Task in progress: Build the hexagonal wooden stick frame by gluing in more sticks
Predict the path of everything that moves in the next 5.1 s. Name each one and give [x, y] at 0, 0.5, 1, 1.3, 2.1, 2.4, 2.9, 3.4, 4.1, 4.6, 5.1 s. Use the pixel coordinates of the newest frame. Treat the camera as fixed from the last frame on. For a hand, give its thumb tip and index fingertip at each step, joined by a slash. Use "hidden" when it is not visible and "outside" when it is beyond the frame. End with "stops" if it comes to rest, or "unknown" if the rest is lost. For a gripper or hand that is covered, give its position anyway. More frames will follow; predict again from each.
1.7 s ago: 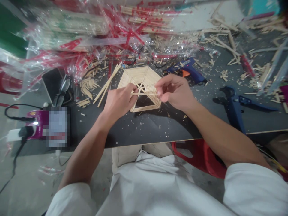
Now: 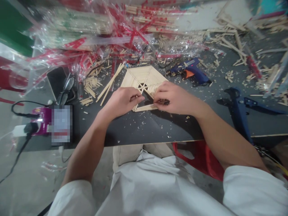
short wooden stick: [145, 106] [145, 106] [146, 106] [147, 106] [150, 106] [151, 106] [150, 106] [150, 107] [153, 106] [155, 105] [155, 101]
left hand: [142, 98]/[139, 102] [144, 101]/[138, 106] [142, 100]/[137, 105] [142, 102]/[134, 107] [143, 107]/[140, 107] [143, 106]/[141, 108] [145, 104]/[141, 107] [145, 104]/[141, 107] [152, 110]/[147, 107] [152, 106]/[149, 107] [151, 100]/[151, 101]
right hand: [154, 105]/[156, 107] [155, 104]/[157, 107] [155, 104]/[157, 107] [155, 104]/[157, 107] [159, 101]/[159, 104] [161, 105]/[160, 106] [160, 106]/[161, 107] [158, 106]/[161, 106] [159, 106]/[161, 105] [160, 106]/[160, 106] [160, 102]/[155, 103]

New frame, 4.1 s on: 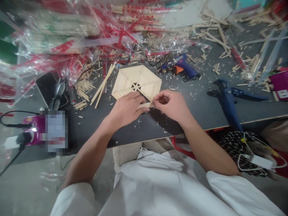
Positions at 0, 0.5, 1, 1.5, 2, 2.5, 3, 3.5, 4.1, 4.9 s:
short wooden stick: [148, 104] [149, 103] [149, 99] [142, 92] [144, 94] [143, 94] [145, 94] [142, 92] stops
blue cutting pliers: [227, 97] [227, 97] [227, 97] [227, 97] [227, 97] [227, 97] [227, 97] [227, 97] [229, 108] [158, 99]
left hand: [147, 108]/[142, 106] [146, 104]/[144, 106] [145, 98]/[144, 100] [135, 95]/[137, 96] [138, 98]/[139, 99] [135, 99]/[138, 100] [137, 98]/[140, 99] [136, 95]/[139, 97] [140, 94]/[140, 95] [143, 95]/[144, 93]
right hand: [153, 103]/[155, 103] [154, 103]/[154, 103] [154, 100]/[149, 101] [146, 92]/[140, 93] [148, 96]/[142, 97] [148, 96]/[143, 97] [150, 96]/[145, 92] unknown

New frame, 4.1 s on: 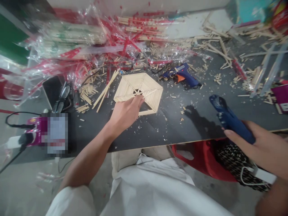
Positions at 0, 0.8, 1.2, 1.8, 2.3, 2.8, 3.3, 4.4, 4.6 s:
short wooden stick: [144, 98] [145, 99] [145, 99] [144, 99] [143, 98] [145, 98] [141, 96] [137, 94] [136, 92]
blue cutting pliers: [230, 119] [157, 107] [155, 107] [153, 106] [152, 103] [155, 105] [174, 106] [228, 99] [231, 97]
left hand: [142, 100]/[141, 101] [145, 102]/[145, 99] [144, 102]/[144, 101] [143, 102]/[142, 103] [142, 101]/[140, 103] [143, 102]/[141, 105] [139, 100]/[140, 100] [137, 99]/[135, 102] [136, 98]/[136, 101]
right hand: [221, 132]/[229, 130] [158, 119]/[157, 114] [156, 120]/[155, 112] [153, 117]/[159, 122] [154, 113]/[159, 120] [157, 115]/[163, 123] [172, 115]/[176, 124] [219, 105]/[242, 100] [206, 102]/[216, 93]

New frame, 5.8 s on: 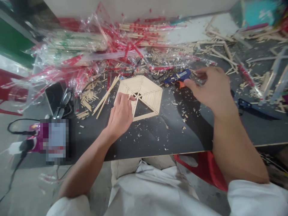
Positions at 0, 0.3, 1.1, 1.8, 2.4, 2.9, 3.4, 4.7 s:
short wooden stick: [130, 97] [128, 96] [128, 96] [133, 99] [136, 100] [144, 107] [143, 114] [144, 114]
blue hot glue gun: [182, 77] [182, 79] [191, 69] [188, 71] [186, 81] stops
left hand: [129, 101]/[133, 101] [128, 102]/[132, 102] [129, 99]/[134, 98] [135, 102]/[137, 104] [135, 104]/[140, 106] [140, 106]/[141, 106] [142, 110]/[139, 114] [142, 112]/[138, 116]
right hand: [185, 82]/[191, 75] [174, 90]/[186, 79] [179, 81]/[191, 72] [178, 82]/[189, 73] [165, 94]/[165, 82] [150, 105]/[151, 106] [151, 110]/[151, 112] [148, 111]/[149, 113]

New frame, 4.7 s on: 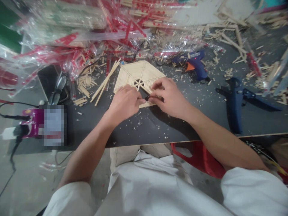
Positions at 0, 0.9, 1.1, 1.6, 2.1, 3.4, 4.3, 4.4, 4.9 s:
short wooden stick: [145, 102] [144, 101] [147, 100] [146, 98] [135, 83] [129, 81] stops
blue hot glue gun: [194, 62] [194, 62] [194, 62] [193, 60] [204, 47] [231, 43] [201, 51] [212, 42] [222, 43]
left hand: [143, 100]/[139, 104] [145, 99]/[142, 101] [146, 102]/[145, 102] [145, 98]/[145, 101] [139, 84]/[136, 88] [133, 75]/[127, 79] [133, 76]/[127, 80] [134, 77]/[126, 80] [135, 79]/[128, 83]
right hand: [149, 99]/[150, 102] [148, 98]/[149, 101] [154, 88]/[154, 91] [179, 71]/[192, 66] [184, 66]/[197, 59] [221, 41]/[210, 56] [180, 66]/[192, 61] [190, 57]/[197, 58] [205, 51]/[200, 57]

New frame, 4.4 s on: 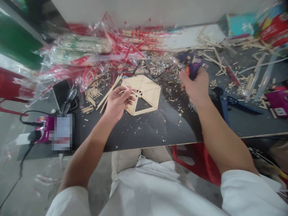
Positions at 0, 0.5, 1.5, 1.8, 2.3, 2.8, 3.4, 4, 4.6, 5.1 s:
short wooden stick: [132, 91] [132, 91] [146, 63] hidden hidden hidden [134, 91] stops
blue hot glue gun: [192, 63] [198, 65] [201, 67] [198, 67] [191, 70] [190, 69] [167, 81] [167, 81] [167, 80] [169, 79]
left hand: [134, 88]/[128, 91] [135, 90]/[130, 94] [149, 60]/[144, 62] [110, 47]/[102, 46] [68, 55]/[60, 60] unknown
right hand: [179, 72]/[186, 73] [189, 69]/[187, 73] [201, 76]/[182, 78] [196, 76]/[181, 77] [188, 79]/[176, 80] [187, 74]/[177, 77] [163, 92]/[173, 90] [164, 91]/[172, 90] [165, 90]/[170, 89] [165, 90]/[169, 86]

